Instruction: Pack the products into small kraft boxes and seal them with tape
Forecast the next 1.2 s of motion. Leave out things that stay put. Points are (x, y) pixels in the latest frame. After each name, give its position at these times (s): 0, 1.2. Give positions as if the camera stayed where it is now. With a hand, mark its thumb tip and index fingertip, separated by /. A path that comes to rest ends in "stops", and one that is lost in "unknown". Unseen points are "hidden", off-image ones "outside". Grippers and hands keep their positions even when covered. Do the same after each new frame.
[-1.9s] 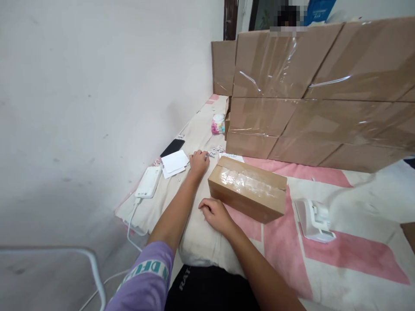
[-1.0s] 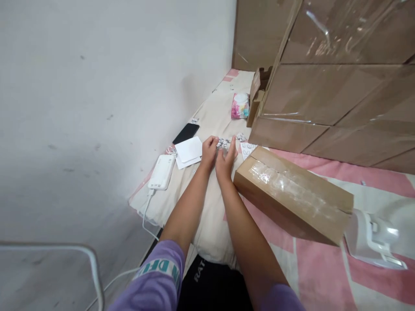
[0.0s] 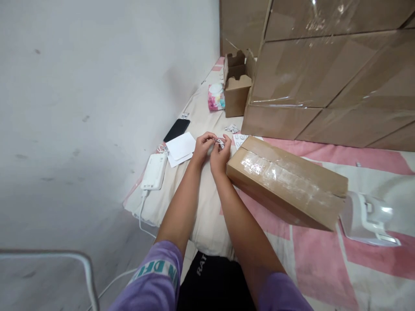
small paper label: (219, 142) (208, 133)
left hand: (213, 142)/(216, 142) (208, 131)/(208, 132)

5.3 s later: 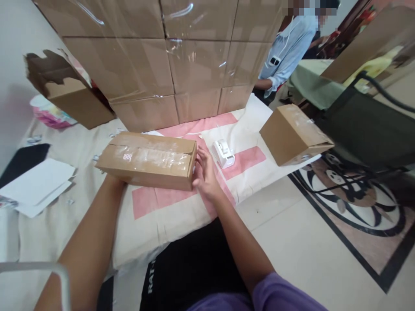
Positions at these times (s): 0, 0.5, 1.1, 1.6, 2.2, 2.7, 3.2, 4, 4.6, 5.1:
taped kraft box: (149, 160) (222, 178) (338, 189) (301, 140) (281, 116) (272, 110) stops
kraft box with loose flaps: (70, 91) (70, 91) (70, 91) (70, 91) (70, 91) (70, 91) (70, 91) (63, 81) outside (180, 210)
colorful wet wipes pack: (51, 113) (51, 113) (51, 113) (51, 113) (51, 113) (51, 113) (51, 113) (50, 106) outside hidden
right hand: (190, 180)/(195, 152) (245, 212)/(281, 172) (327, 211)/(404, 217) (293, 163)/(346, 158) (272, 140)/(312, 132) (272, 142)/(274, 145) (248, 127)/(255, 137) (47, 101)/(73, 103) (56, 129)/(92, 141) (227, 218)/(214, 208)

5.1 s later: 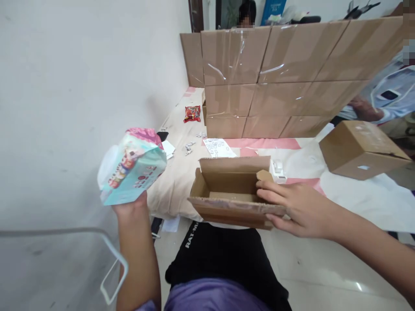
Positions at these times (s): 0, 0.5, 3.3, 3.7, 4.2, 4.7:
kraft box with loose flaps: (235, 192) (257, 198) (224, 185) (226, 177) (229, 172) (230, 175)
colorful wet wipes pack: (132, 166) (232, 173) (230, 184) (230, 179) (228, 178) hidden
left hand: (105, 170)/(119, 154) (196, 143)/(191, 151) (222, 192)/(227, 172) (225, 178)/(228, 166) (194, 178)/(196, 159) (202, 172)/(203, 160)
right hand: (269, 210)/(260, 200) (257, 208)/(275, 200) (249, 192)/(254, 176) (252, 189)/(250, 184) (253, 193)/(251, 186) unknown

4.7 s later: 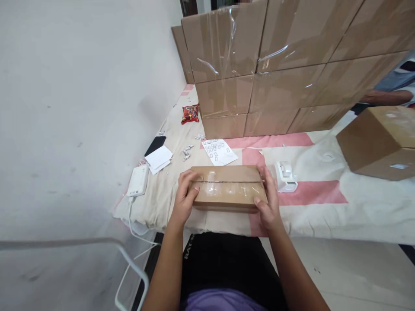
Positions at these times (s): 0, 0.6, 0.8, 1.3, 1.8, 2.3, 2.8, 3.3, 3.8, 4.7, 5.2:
kraft box with loose flaps: (227, 187) (226, 188) (223, 182) (214, 163) stops
left hand: (196, 185)/(196, 171) (216, 203)/(210, 182) (214, 194)/(210, 174) (221, 180)/(220, 162) (301, 214)/(305, 188) (303, 210)/(297, 176) (303, 213)/(297, 178) (290, 197)/(296, 177) (286, 187)/(296, 177) (285, 188)/(298, 177) (281, 190)/(294, 173)

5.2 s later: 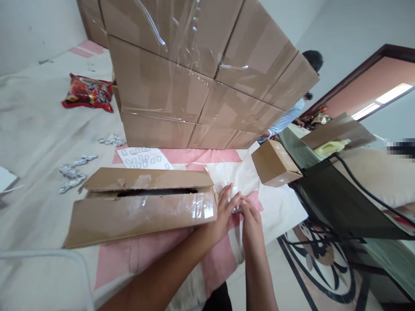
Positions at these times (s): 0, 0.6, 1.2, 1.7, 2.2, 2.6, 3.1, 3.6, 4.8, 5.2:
left hand: (227, 211)/(240, 194) (229, 213)/(240, 194) (230, 210)/(238, 193) (229, 211)/(238, 194) (229, 211)/(238, 193) (229, 213)/(238, 193) (229, 212)/(237, 193) (230, 212)/(238, 193) (231, 213)/(240, 194) (234, 210)/(239, 208)
right hand: (241, 201)/(235, 205) (238, 207)/(238, 219) (241, 208)/(239, 221) (241, 207)/(239, 221) (239, 208)/(239, 221) (239, 209)/(240, 221) (240, 208)/(239, 221) (239, 208)/(243, 226) stops

